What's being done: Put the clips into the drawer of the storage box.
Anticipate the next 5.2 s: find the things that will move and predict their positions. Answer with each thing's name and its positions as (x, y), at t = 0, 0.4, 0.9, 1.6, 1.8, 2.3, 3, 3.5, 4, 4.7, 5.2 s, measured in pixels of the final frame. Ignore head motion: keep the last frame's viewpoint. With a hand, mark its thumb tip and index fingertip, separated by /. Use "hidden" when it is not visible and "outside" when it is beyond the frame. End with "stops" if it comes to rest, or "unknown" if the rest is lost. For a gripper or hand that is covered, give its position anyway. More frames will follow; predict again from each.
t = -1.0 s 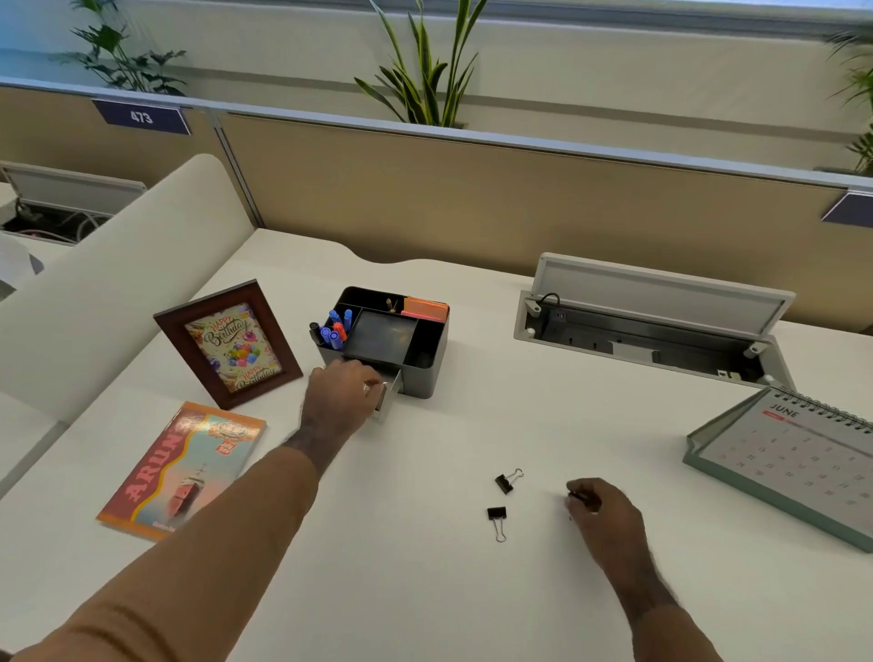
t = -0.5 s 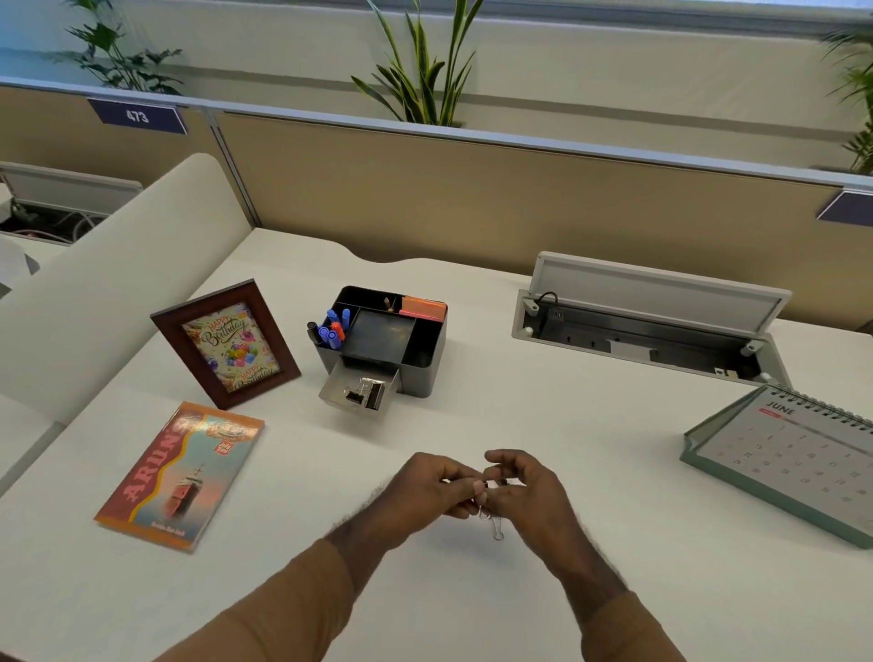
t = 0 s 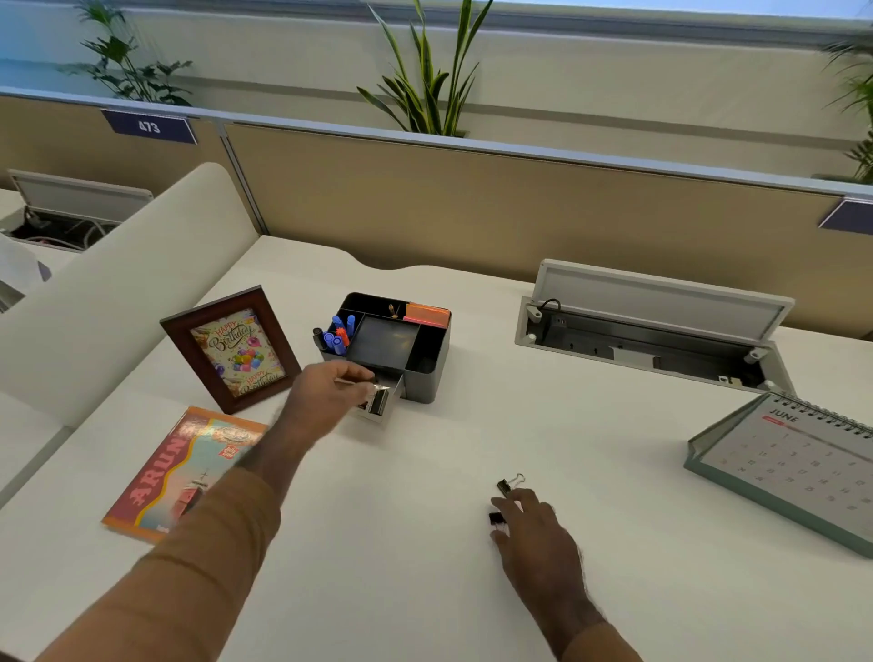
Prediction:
black binder clip: (496, 519) (496, 519) (497, 520) (464, 479) (453, 473) (354, 384) hidden hidden hidden hidden hidden
black binder clip: (506, 486) (506, 486) (506, 486) (505, 488) (505, 489) (504, 491) (510, 504) (465, 466) (375, 392) hidden hidden
left hand: (371, 388)/(372, 379) (362, 393)/(365, 390) (371, 397)/(375, 393) (457, 478)/(465, 467) (449, 473)/(454, 466) (359, 382)/(362, 377) (362, 383)/(373, 380) (455, 458)/(460, 454) (386, 398)/(380, 394) (366, 397)/(366, 396) (329, 372)/(334, 375)
right hand: (493, 545)/(492, 511) (493, 555)/(496, 527) (500, 522)/(495, 513) (477, 485)/(486, 457) (491, 468)/(489, 454) (509, 531)/(505, 501) (508, 515)/(512, 501) (462, 480)/(467, 460) (494, 467)/(502, 445) (515, 462)/(510, 444) (447, 398)/(443, 371)

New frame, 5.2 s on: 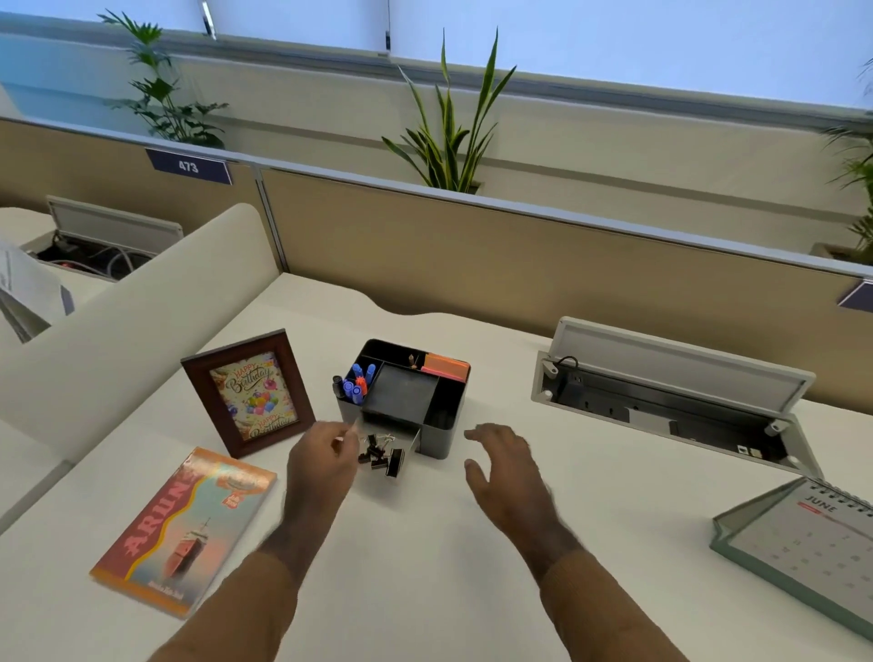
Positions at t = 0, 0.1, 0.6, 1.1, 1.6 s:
small translucent storage box drawer: (382, 452) (382, 452) (374, 449) (380, 437) (391, 433)
left hand: (349, 425)/(353, 427) (331, 454)/(341, 453) (365, 488)/(375, 472) (373, 464)/(383, 451) (392, 434)/(395, 424)
right hand: (469, 460)/(466, 430) (447, 450)/(449, 409) (437, 452)/(430, 411) stops

